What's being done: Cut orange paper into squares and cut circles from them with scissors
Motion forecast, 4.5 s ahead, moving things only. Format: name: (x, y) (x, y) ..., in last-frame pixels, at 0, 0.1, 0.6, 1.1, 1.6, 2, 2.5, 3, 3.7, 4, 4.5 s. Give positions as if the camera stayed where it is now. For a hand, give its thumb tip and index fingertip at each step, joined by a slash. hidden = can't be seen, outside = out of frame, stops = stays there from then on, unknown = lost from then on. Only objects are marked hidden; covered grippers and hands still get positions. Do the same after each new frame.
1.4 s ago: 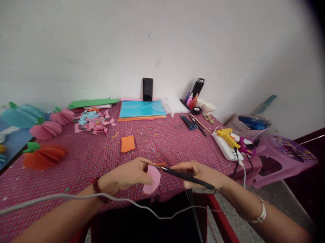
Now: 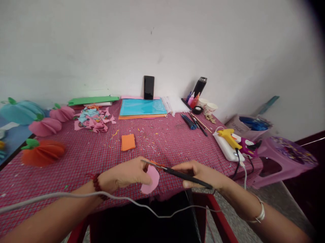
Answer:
black-handled scissors: (178, 174) (177, 174) (178, 136) (181, 139) stops
pink paper semicircle template: (151, 180) (151, 180) (148, 159) (146, 143) (144, 135) (152, 125) (151, 129) (152, 131) (149, 130) stops
orange paper semicircle: hidden hidden (151, 159) hidden hidden hidden hidden hidden (148, 134) (144, 131) (149, 127)
orange paper scrap with curved notch: (158, 165) (163, 163) (158, 171) stops
left hand: (148, 183)/(154, 182) (149, 182)/(154, 182) (141, 159)/(151, 165) (151, 143)/(145, 139) (136, 128)/(136, 139) (133, 133)/(133, 130) (147, 127)/(147, 129) (147, 131)/(146, 131) (144, 127)/(143, 131) (143, 125)/(142, 128) (144, 130)/(144, 129)
right hand: (183, 191)/(167, 174) (183, 189)/(167, 172) (185, 144)/(181, 134) (165, 142)/(164, 140) (145, 134)/(150, 135) (154, 125)/(151, 122) (150, 128)/(147, 126) (152, 129)/(149, 126) (154, 124)/(149, 126) (152, 128)/(149, 123) (151, 132)/(149, 124)

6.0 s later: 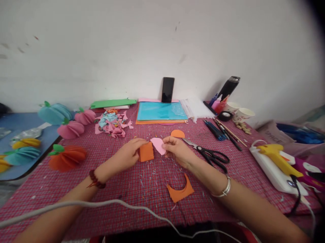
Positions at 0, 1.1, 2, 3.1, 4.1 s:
pink paper semicircle template: (158, 145) (156, 171) (172, 153) (172, 146) (172, 152)
folded orange paper square: (147, 152) (150, 152) (167, 150) (171, 147) (171, 149)
left hand: (139, 152)/(152, 145) (145, 153)/(148, 152) (166, 160)/(166, 160) (169, 140)/(164, 148) (169, 146)/(166, 155)
right hand: (161, 146)/(162, 144) (161, 167)/(156, 168) (174, 153)/(174, 153) (174, 148)/(177, 149) (175, 154)/(179, 154)

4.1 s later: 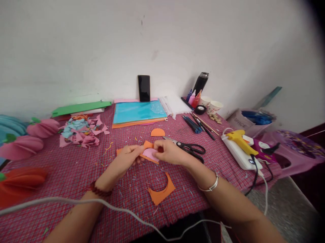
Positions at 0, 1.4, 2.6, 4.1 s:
pink paper semicircle template: (150, 155) (169, 148) (171, 149) (173, 143)
folded orange paper square: (149, 151) (170, 146) (171, 144) (172, 137)
left hand: (147, 149)/(144, 158) (167, 147)/(165, 150) (169, 149)/(163, 151) (174, 143)/(171, 141)
right hand: (154, 155)/(158, 155) (173, 149)/(173, 149) (173, 144)/(178, 150) (176, 144)/(175, 148)

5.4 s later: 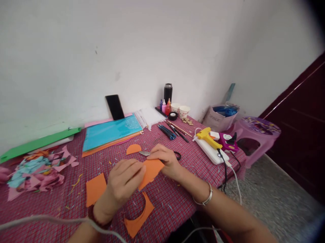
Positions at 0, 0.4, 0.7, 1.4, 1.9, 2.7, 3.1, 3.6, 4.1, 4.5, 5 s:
pink paper semicircle template: hidden hidden hidden (144, 159) (143, 159) (138, 158) (138, 158) (138, 158) (144, 161) (143, 165) (145, 155)
folded orange paper square: (151, 171) (153, 173) (150, 167) (147, 153) (145, 154) (139, 153) (139, 153) (139, 153) (144, 157) (143, 163) (146, 150)
left hand: (141, 171)/(148, 171) (142, 174)/(147, 175) (144, 167)/(147, 170) (135, 155)/(138, 163) (146, 159)/(144, 157) (137, 158)/(136, 158) (139, 157)/(137, 158) (139, 157)/(136, 159) (144, 160)/(138, 167) (145, 164)/(134, 172) (136, 151)/(139, 159)
right hand: (149, 163)/(147, 162) (151, 162)/(147, 154) (148, 166)/(146, 166) (145, 164)/(142, 157) (144, 163)/(141, 159) (143, 162)/(146, 166) (144, 161)/(148, 166) (144, 162)/(149, 167) (146, 161)/(150, 164) (147, 166)/(148, 166) (147, 158)/(145, 157)

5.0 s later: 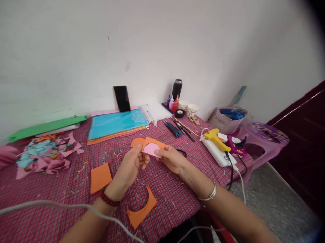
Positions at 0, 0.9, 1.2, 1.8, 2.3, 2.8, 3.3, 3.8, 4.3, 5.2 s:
black-handled scissors: (179, 152) (168, 159) (151, 231) outside outside outside (133, 229) (131, 237) (131, 232) (128, 241)
pink paper semicircle template: (152, 149) (90, 183) (78, 205) (93, 202) (96, 199) (98, 196) (97, 196) (105, 195) (107, 193) (96, 197)
folded orange paper square: (154, 144) (88, 175) (70, 197) (86, 196) (89, 193) (91, 189) (90, 189) (96, 190) (97, 189) (91, 190)
left hand: (144, 144)/(146, 153) (94, 181)/(92, 178) (84, 202)/(75, 198) (98, 197)/(88, 198) (98, 195)/(92, 194) (98, 193)/(94, 192) (101, 192)/(94, 191) (105, 191)/(100, 188) (106, 191)/(102, 190) (99, 193)/(95, 186)
right hand: (154, 152)/(152, 152) (174, 163)/(165, 152) outside/(144, 186) outside/(129, 206) outside/(129, 204) outside/(130, 204) (138, 242)/(131, 202) outside/(130, 199) outside/(131, 200) outside/(131, 209)

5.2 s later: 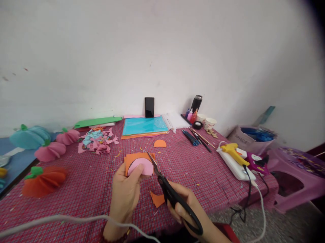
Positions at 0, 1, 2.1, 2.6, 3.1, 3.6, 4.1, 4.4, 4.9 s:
black-handled scissors: (168, 189) (170, 193) (174, 196) (176, 197) (177, 198) (179, 200) (181, 204) stops
pink paper semicircle template: (142, 166) (140, 171) (154, 182) (156, 183) (155, 184) (155, 188) (152, 193) (156, 196) (156, 198)
folded orange paper square: (139, 161) (139, 162) (154, 174) (156, 174) (156, 173) (158, 177) (158, 181) (160, 183) (161, 185)
left hand: (145, 163)/(140, 160) (144, 168)/(142, 160) (157, 178)/(157, 176) (161, 182)/(159, 178) (161, 183)/(160, 181) (161, 187)/(161, 181) (157, 193)/(159, 191) (160, 195)/(161, 192) (156, 196)/(160, 193)
right hand: (178, 210)/(160, 184) (176, 218)/(163, 191) (188, 215)/(165, 194) (191, 215)/(167, 199) (193, 219)/(170, 203) (194, 220)/(168, 201) (197, 224)/(171, 204) (192, 222)/(170, 203) (185, 223)/(169, 198)

